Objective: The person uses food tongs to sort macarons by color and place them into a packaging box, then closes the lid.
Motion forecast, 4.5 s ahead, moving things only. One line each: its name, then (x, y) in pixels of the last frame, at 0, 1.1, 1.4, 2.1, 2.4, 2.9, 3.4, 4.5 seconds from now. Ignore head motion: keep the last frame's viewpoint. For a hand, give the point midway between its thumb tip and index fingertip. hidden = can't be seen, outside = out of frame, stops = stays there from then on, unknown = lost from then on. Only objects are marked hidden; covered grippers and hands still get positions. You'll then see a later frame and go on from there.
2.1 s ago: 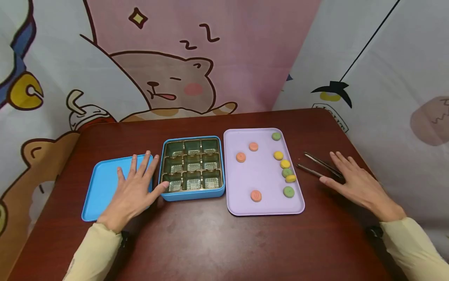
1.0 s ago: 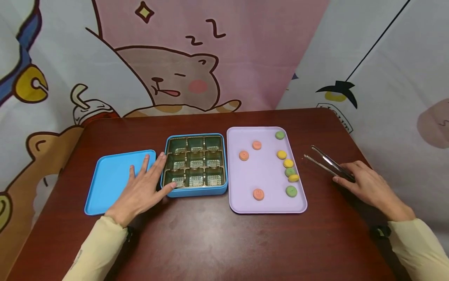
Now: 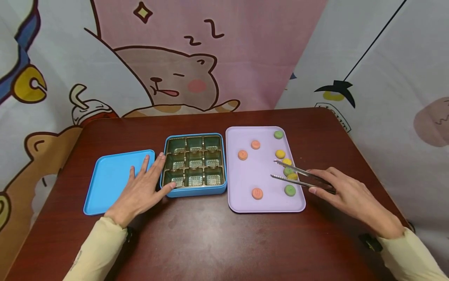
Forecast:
metal food tongs: (307, 179) (294, 196) (293, 196) (289, 187) (280, 180) (255, 175) (228, 172) (204, 168)
pink macaron: (257, 193) (257, 193) (257, 193) (251, 184) (238, 179) (213, 178) (191, 176) (174, 178)
right hand: (316, 183) (303, 201) (302, 200) (296, 191) (285, 185) (258, 180) (236, 176) (217, 173)

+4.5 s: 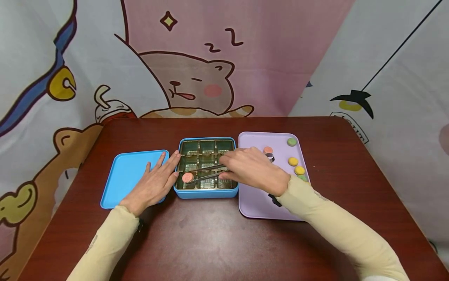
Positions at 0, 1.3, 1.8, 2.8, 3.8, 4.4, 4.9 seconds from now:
metal food tongs: (217, 170) (215, 168) (252, 162) (290, 165) stops
right hand: (230, 176) (228, 172) (262, 168) (305, 173) (301, 173) stops

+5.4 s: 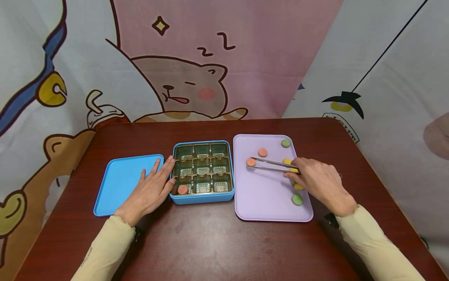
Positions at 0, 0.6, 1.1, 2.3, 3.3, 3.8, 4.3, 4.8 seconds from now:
metal food tongs: (283, 168) (282, 168) (280, 163) (239, 151) (217, 159) (213, 161) (211, 161) (224, 158)
pink macaron: (251, 162) (246, 162) (239, 157) (198, 149) (184, 163) (183, 166) (184, 172) (184, 172)
right hand: (296, 175) (295, 176) (291, 169) (252, 159) (229, 164) (225, 165) (223, 164) (233, 160)

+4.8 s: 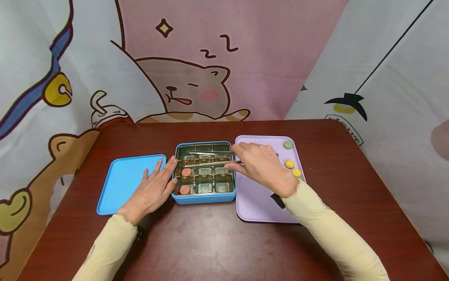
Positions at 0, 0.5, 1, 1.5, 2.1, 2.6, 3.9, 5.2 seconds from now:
metal food tongs: (226, 158) (251, 158) (274, 160) (290, 159) (296, 159) (296, 159) (296, 160) (302, 158)
right hand: (235, 161) (260, 164) (285, 167) (303, 166) (311, 166) (311, 167) (309, 167) (316, 165)

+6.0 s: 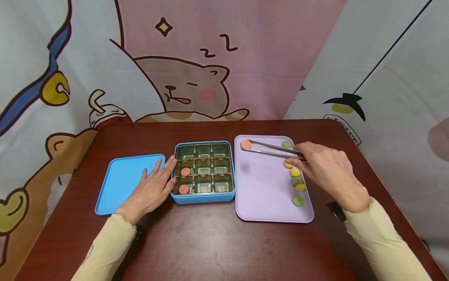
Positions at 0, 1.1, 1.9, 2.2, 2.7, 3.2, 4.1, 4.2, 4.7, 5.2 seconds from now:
metal food tongs: (286, 153) (247, 145) (224, 145) (220, 146) (215, 147) (214, 149) (249, 150) (259, 151) (294, 154) (311, 156)
pink macaron: (246, 144) (208, 142) (190, 147) (187, 148) (185, 151) (187, 158) stops
right hand: (298, 161) (258, 150) (235, 149) (231, 150) (226, 152) (225, 152) (261, 157) (269, 157) (307, 162) (326, 163)

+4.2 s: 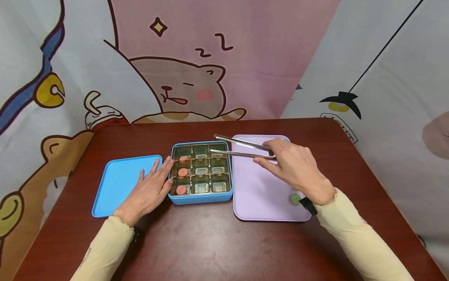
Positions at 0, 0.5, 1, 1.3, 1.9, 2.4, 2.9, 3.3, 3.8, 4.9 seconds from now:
metal food tongs: (255, 151) (290, 153) (308, 155) (312, 154) (313, 153) (310, 154) (308, 155) (307, 155) (307, 156) (313, 152)
right hand: (266, 156) (303, 160) (322, 162) (327, 162) (327, 160) (324, 161) (321, 163) (319, 162) (319, 162) (327, 160)

